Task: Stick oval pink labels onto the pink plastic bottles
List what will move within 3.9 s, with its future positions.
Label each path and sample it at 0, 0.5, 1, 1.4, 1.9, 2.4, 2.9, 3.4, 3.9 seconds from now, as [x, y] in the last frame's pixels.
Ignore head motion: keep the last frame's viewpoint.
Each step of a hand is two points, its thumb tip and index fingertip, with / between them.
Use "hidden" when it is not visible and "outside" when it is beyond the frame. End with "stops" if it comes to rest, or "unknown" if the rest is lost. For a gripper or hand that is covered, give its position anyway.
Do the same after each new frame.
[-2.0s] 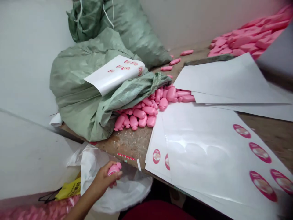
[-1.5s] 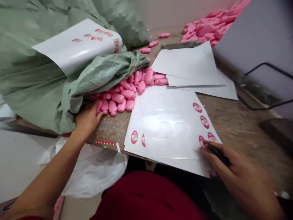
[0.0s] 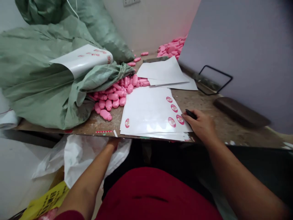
black craft knife: [191, 114] [190, 115] [191, 113] [186, 119] [190, 120] [201, 121] [183, 120] [151, 115] [150, 119]
glossy white label sheet: [153, 111] [155, 112] [152, 110] [148, 114] [152, 113] [152, 112] [163, 106] [162, 103] [162, 103]
pink plastic bottle: [106, 115] [106, 115] [106, 115] [106, 115] [106, 115] [106, 115] [106, 115] [110, 115] [132, 112]
left hand: [127, 131]/[125, 127] [113, 148]/[113, 139] [120, 144]/[122, 145] [129, 130]/[125, 120] [131, 132]/[128, 121] [130, 127]/[133, 127] [154, 127]/[155, 122] [107, 116]/[113, 112] [136, 107]/[132, 105]
right hand: [182, 114]/[184, 114] [182, 114]/[183, 115] [182, 114]/[182, 113] [178, 118]/[178, 118] [180, 119]/[179, 119] [190, 118]/[189, 120] [173, 119]/[174, 121] [146, 113]/[144, 115] [147, 118]/[143, 118]

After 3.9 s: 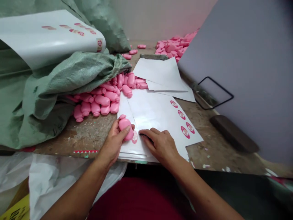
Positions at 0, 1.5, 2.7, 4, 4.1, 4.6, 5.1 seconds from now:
black craft knife: [146, 137] [146, 133] hidden hidden [160, 144] [163, 144] [141, 138]
pink plastic bottle: [125, 128] [123, 126] [125, 131] [141, 158] [143, 160] [96, 175] hidden
oval pink label: [135, 137] [135, 137] [142, 144] [143, 160] [144, 163] [97, 181] hidden
left hand: [133, 125]/[126, 117] [128, 123]/[123, 118] [133, 127]/[127, 120] [157, 164]/[149, 144] [159, 168]/[149, 145] [102, 189]/[108, 156] [79, 117]/[84, 110]
right hand: [143, 135]/[138, 133] [142, 132]/[141, 133] [147, 136]/[149, 139] [151, 146]/[152, 149] [155, 144]/[155, 146] [150, 142]/[154, 138] [138, 137]/[135, 137]

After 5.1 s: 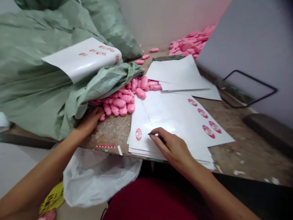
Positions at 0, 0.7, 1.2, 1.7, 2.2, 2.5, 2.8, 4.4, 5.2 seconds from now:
black craft knife: [158, 137] [151, 130] [150, 130] [151, 130] [148, 130] hidden hidden hidden hidden
glossy white label sheet: [183, 119] [183, 119] [183, 119] [183, 119] [183, 119] [183, 119] [183, 119] [183, 119] [177, 121]
pink plastic bottle: [101, 114] [134, 119] [134, 120] [134, 120] [134, 120] [135, 119] [150, 139] [159, 151] [104, 164]
oval pink label: [138, 134] [138, 134] [138, 134] [138, 134] [140, 134] [145, 134] [157, 146] [162, 156] hidden
left hand: [103, 117]/[107, 112] [137, 113]/[134, 113] [138, 114]/[136, 112] [137, 114]/[136, 113] [136, 114]/[136, 113] [140, 114]/[138, 113] [151, 124]/[155, 126] [174, 153]/[165, 139] [114, 151]/[113, 144]
right hand: [155, 135]/[152, 136] [148, 129]/[147, 131] [147, 129]/[147, 131] [147, 130]/[147, 131] [144, 129]/[148, 132] [149, 127]/[156, 133] [159, 136]/[157, 133] [170, 140]/[166, 139] unknown

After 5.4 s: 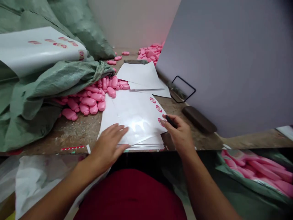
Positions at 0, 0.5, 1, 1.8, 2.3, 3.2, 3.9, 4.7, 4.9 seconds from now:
black craft knife: [170, 121] [158, 129] [150, 128] [150, 128] hidden hidden hidden hidden hidden
glossy white label sheet: [135, 116] [127, 118] [126, 114] stops
pink plastic bottle: hidden hidden hidden hidden hidden [121, 130] [127, 145] stops
oval pink label: [161, 122] [161, 122] [161, 122] [161, 122] [154, 128] [130, 157] [131, 149] [135, 149] [133, 152]
left hand: [124, 144]/[123, 130] [121, 141]/[123, 131] [140, 137]/[139, 124] [140, 138]/[139, 120] [143, 142]/[138, 119] [121, 131]/[115, 124] [120, 131]/[130, 131] [126, 134]/[131, 130] [123, 131]/[130, 130]
right hand: [160, 120]/[162, 118] [152, 126]/[150, 124] [147, 127]/[144, 126] [147, 127]/[145, 128] [152, 120]/[156, 127] [133, 145]/[137, 148] [135, 141]/[134, 139] [136, 140]/[136, 140] [134, 143]/[133, 139]

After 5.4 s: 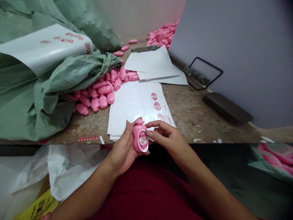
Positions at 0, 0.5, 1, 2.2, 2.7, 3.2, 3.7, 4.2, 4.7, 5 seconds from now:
pink plastic bottle: [103, 101] [103, 101] [103, 101] [103, 101] [103, 101] [103, 101] [103, 101] [100, 100] [110, 111] [137, 135]
oval pink label: [161, 117] [161, 117] [161, 117] [161, 117] [161, 117] [161, 117] [164, 115] [172, 127] [152, 141] [145, 145]
left hand: [129, 118]/[143, 121] [130, 118]/[142, 121] [146, 131]/[143, 123] [156, 130]/[158, 121] [155, 130]/[159, 121] [153, 130]/[155, 115] [157, 134]/[157, 110] [106, 97]/[101, 94] [114, 108]/[111, 103] [135, 122]/[140, 122]
right hand: [144, 132]/[143, 129] [144, 130]/[144, 129] [150, 129]/[150, 126] [166, 117]/[164, 117] [163, 115]/[161, 118] [163, 115]/[161, 116] [167, 109]/[169, 116] [180, 120]/[181, 128] [157, 130]/[160, 135] [149, 134]/[147, 133]

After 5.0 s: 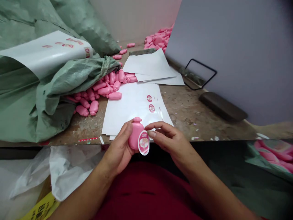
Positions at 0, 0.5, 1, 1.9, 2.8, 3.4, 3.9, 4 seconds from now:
pink plastic bottle: [136, 134] [140, 135] [141, 135] [126, 135] hidden hidden hidden hidden
pink plastic bottle: [94, 108] [94, 108] [94, 108] [94, 108] [96, 103] [139, 112] [145, 104] [144, 104]
oval pink label: [144, 143] [144, 141] [145, 140] [126, 136] hidden hidden hidden hidden
left hand: [134, 121]/[139, 121] [128, 119]/[144, 122] [134, 122]/[145, 122] [124, 126]/[129, 125] [104, 99]/[102, 93] [145, 112]/[143, 109] [150, 101]/[146, 100] [149, 100]/[146, 100]
right hand: [147, 132]/[146, 131] [147, 130]/[149, 130] [147, 129]/[149, 130] [156, 123]/[158, 127] [159, 113]/[156, 113] [164, 114]/[159, 114] [161, 110]/[158, 111] [161, 110]/[158, 112]

